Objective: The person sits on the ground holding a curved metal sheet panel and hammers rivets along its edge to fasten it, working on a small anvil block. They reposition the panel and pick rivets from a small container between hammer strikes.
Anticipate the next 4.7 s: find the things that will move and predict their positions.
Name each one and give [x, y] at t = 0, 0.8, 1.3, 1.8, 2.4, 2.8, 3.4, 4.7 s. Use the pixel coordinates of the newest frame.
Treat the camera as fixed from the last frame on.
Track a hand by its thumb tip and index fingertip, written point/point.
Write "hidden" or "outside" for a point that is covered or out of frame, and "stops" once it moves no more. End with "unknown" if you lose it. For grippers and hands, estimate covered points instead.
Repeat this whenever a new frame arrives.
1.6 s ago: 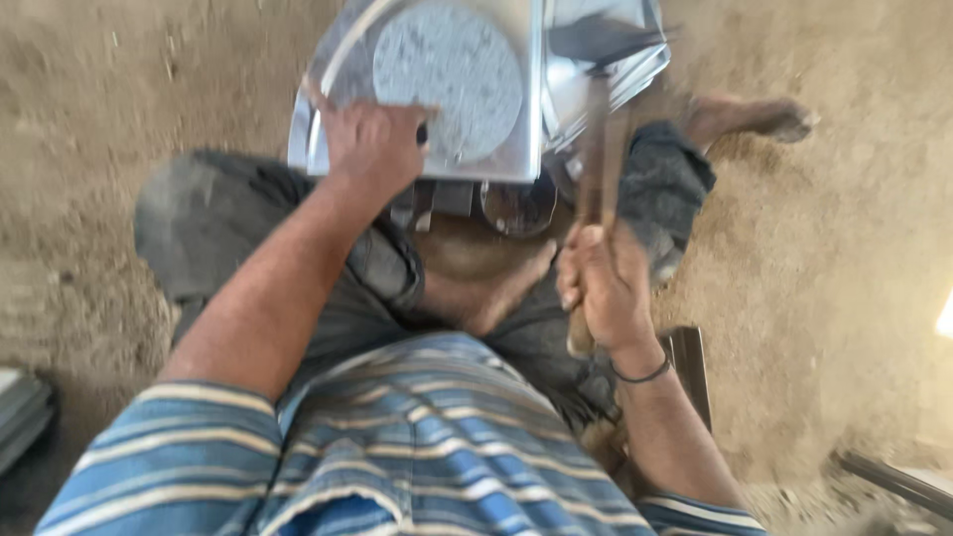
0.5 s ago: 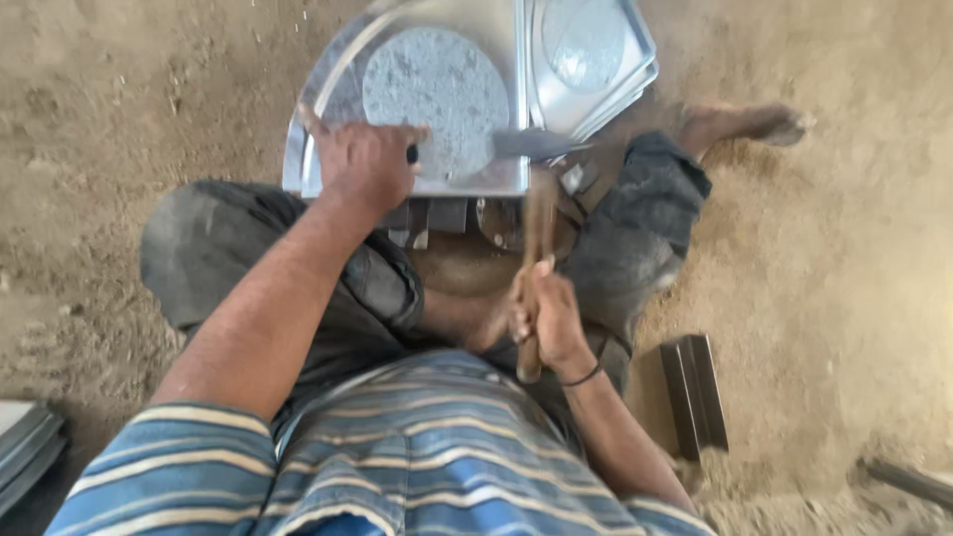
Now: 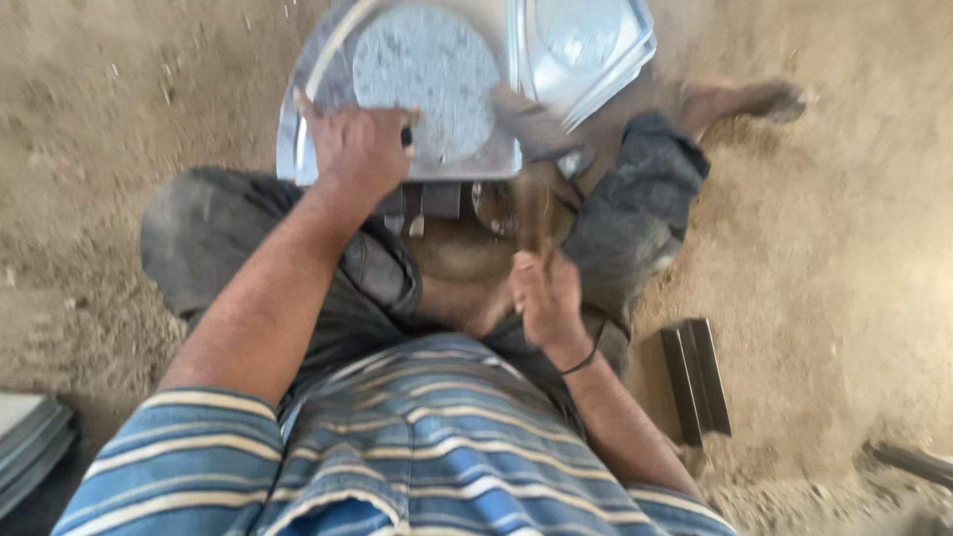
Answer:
wooden-handled hammer: [533, 201] [580, 222] [629, 227] [536, 233] [563, 221] [526, 226] [571, 182] [482, 197]
quarter-circle metal panel with round patch: [414, 86] [419, 69] [424, 70] [423, 67] [427, 69] [421, 72] [421, 84] [415, 79]
small dark steel punch: [407, 137] [403, 105] [441, 125] [447, 131] [435, 111] [440, 138] [413, 71] [408, 73]
left hand: [408, 148]/[415, 115] [427, 120]/[412, 86] [462, 146]/[463, 121] [462, 150]/[462, 123] [462, 131]/[467, 113] [458, 156]/[459, 131] [436, 71]/[437, 75] [431, 74]/[433, 81]
right hand: [528, 255]/[520, 273] [478, 209]/[495, 225] [600, 275]/[587, 291] [536, 262]/[532, 291] [568, 251]/[551, 271] [523, 256]/[524, 283] [548, 241]/[536, 256] [494, 250]/[510, 251]

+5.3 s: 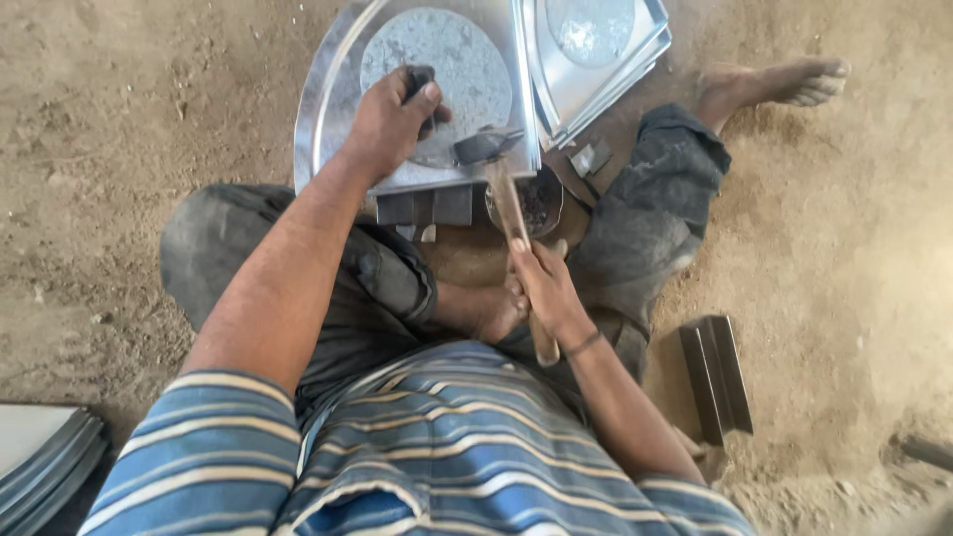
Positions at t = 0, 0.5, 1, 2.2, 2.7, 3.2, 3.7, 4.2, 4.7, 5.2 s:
wooden-handled hammer: [511, 220] [520, 220] [529, 289] [547, 282] [489, 310] [504, 328] stops
quarter-circle metal panel with round patch: [424, 86] [420, 95] [422, 92] [423, 82] [426, 93] [428, 109] [424, 118] [427, 118] [444, 110] [449, 107]
small dark steel punch: [418, 82] [415, 80] [461, 125] [445, 117] [440, 118] [449, 177] [447, 187] [449, 185] [442, 179] [482, 223]
left hand: [434, 89]/[437, 89] [435, 83]/[436, 94] [462, 162]/[445, 128] [465, 141]/[439, 119] [456, 135]/[424, 120] [458, 175]/[440, 176] [455, 179]/[437, 186] [457, 179]/[440, 184] [455, 174]/[433, 174] [474, 234]/[489, 202]
right hand: [513, 253]/[509, 278] [518, 247]/[515, 265] [536, 344]/[541, 352] [539, 330]/[545, 343] [494, 342]/[510, 334] [534, 205]/[535, 198] [512, 210]/[507, 202] [493, 207]/[502, 208] [538, 201]/[540, 203] [570, 216]/[566, 211]

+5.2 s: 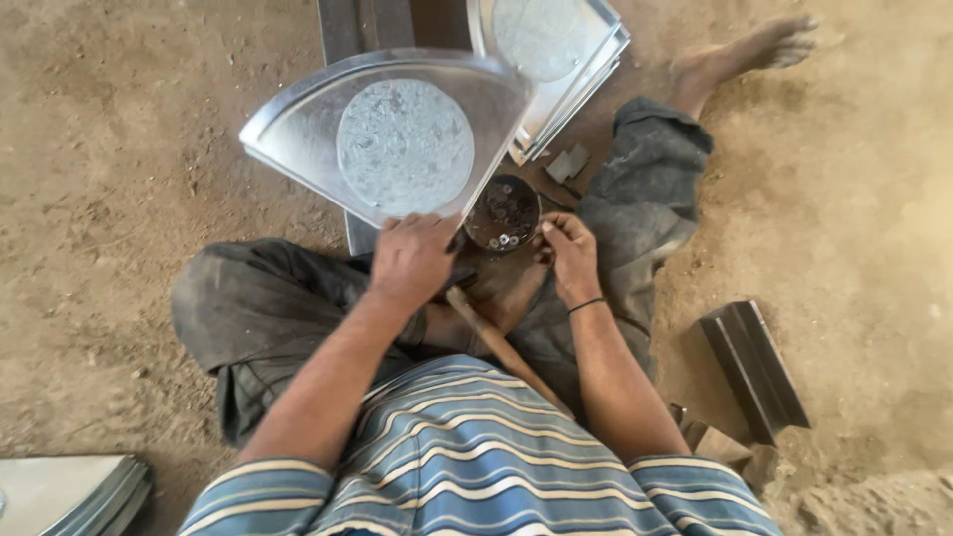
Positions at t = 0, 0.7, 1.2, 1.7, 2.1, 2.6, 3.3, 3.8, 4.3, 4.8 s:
wooden-handled hammer: [491, 339] [491, 339] [491, 339] [491, 339] [491, 339] [491, 339] [491, 339] [464, 321] [491, 257] [458, 230]
quarter-circle metal panel with round patch: [402, 141] [400, 136] [384, 132] [394, 145] [378, 119] [379, 122] [390, 147] stops
small dark steel punch: [454, 241] [353, 181] [407, 247] [389, 216] [371, 184] [383, 201] [405, 259] stops
small metal rivet: [546, 225] [534, 230] [528, 228] [501, 239] [412, 204] hidden hidden hidden hidden hidden
left hand: [449, 252]/[457, 220] [353, 195]/[348, 143] [417, 262]/[404, 212] [370, 266]/[394, 232] [352, 197]/[372, 169] [358, 212]/[374, 194] [379, 261]/[392, 226] [375, 265]/[394, 228] [380, 262]/[397, 227] [386, 258]/[399, 228]
right hand: [547, 221]/[542, 217] [533, 222]/[532, 221] [527, 224]/[527, 220] [499, 236]/[498, 231] [411, 203]/[414, 194] [444, 187]/[429, 187] [448, 215]/[440, 220] [468, 339]/[472, 310] [513, 293]/[500, 293] [472, 262]/[465, 267]

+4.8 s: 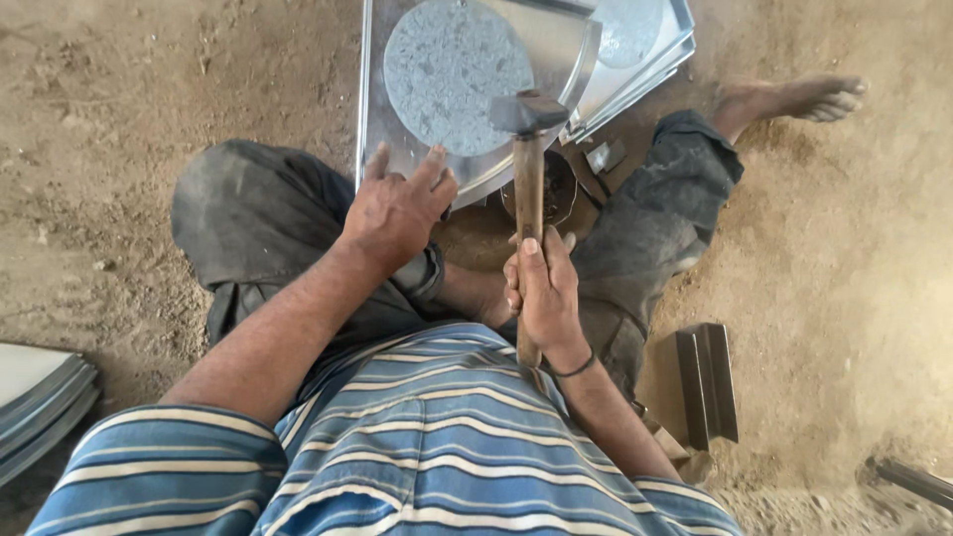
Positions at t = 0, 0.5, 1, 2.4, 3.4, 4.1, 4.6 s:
wooden-handled hammer: [529, 201] [515, 220] [575, 241] [536, 234] [908, 153] [916, 335] [837, 273]
quarter-circle metal panel with round patch: [462, 83] [463, 78] [466, 84] [463, 82] [473, 65] stops
small dark steel punch: [445, 213] [445, 213] [435, 106] [433, 106] [445, 80] stops
left hand: [426, 207]/[447, 179] [429, 203]/[444, 172] [452, 107]/[459, 112] [446, 136]/[432, 96] [449, 111]/[441, 58] [447, 112]/[443, 66] [446, 115]/[443, 66]
right hand: [527, 236]/[512, 239] [515, 244]/[509, 257] [554, 289]/[551, 293] [537, 270]/[532, 293] [832, 252]/[733, 237] [911, 377]/[821, 317] [687, 287]/[639, 258]

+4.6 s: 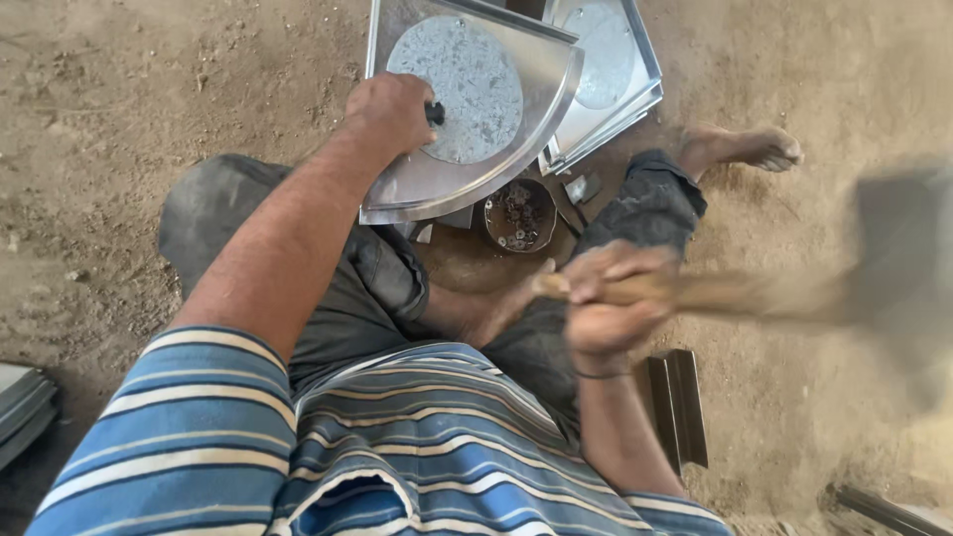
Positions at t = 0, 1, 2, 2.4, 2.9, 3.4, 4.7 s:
wooden-handled hammer: [774, 295] [520, 198] [544, 174] [556, 161] [532, 177] [527, 206] [538, 194]
right hand: [648, 305]/[607, 279] [523, 260]/[518, 249] [545, 236]/[543, 243] [562, 214]/[550, 229] [541, 231]/[548, 230] [533, 235]/[527, 262] [527, 238]/[524, 250]

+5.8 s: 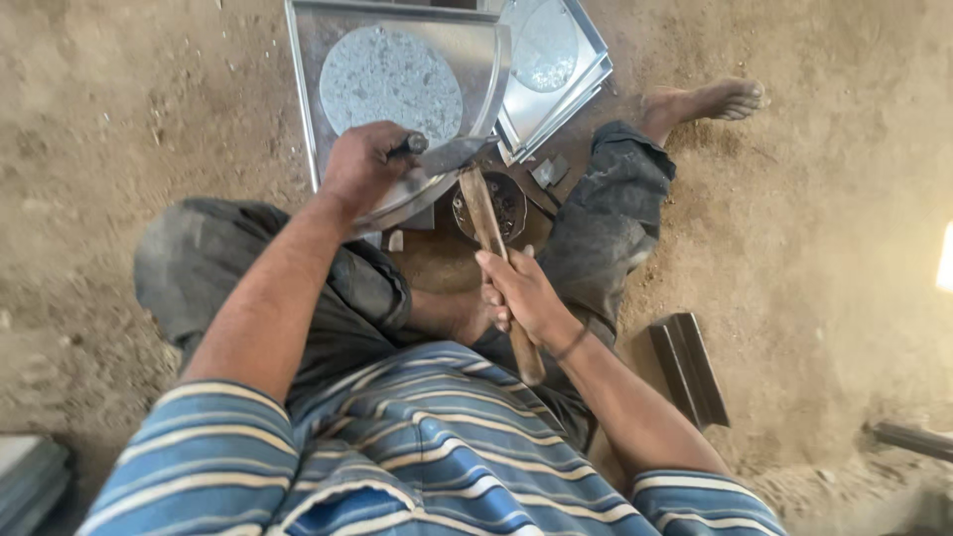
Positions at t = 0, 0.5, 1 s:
wooden-handled hammer: [487, 231] [493, 218] [599, 214]
small dark steel punch: [408, 146] [412, 153] [442, 144]
left hand: [416, 156]/[419, 140] [419, 164]/[418, 141] [458, 167]/[441, 144]
right hand: [485, 256]/[492, 286] [492, 238]/[496, 265] [569, 288]/[537, 270]

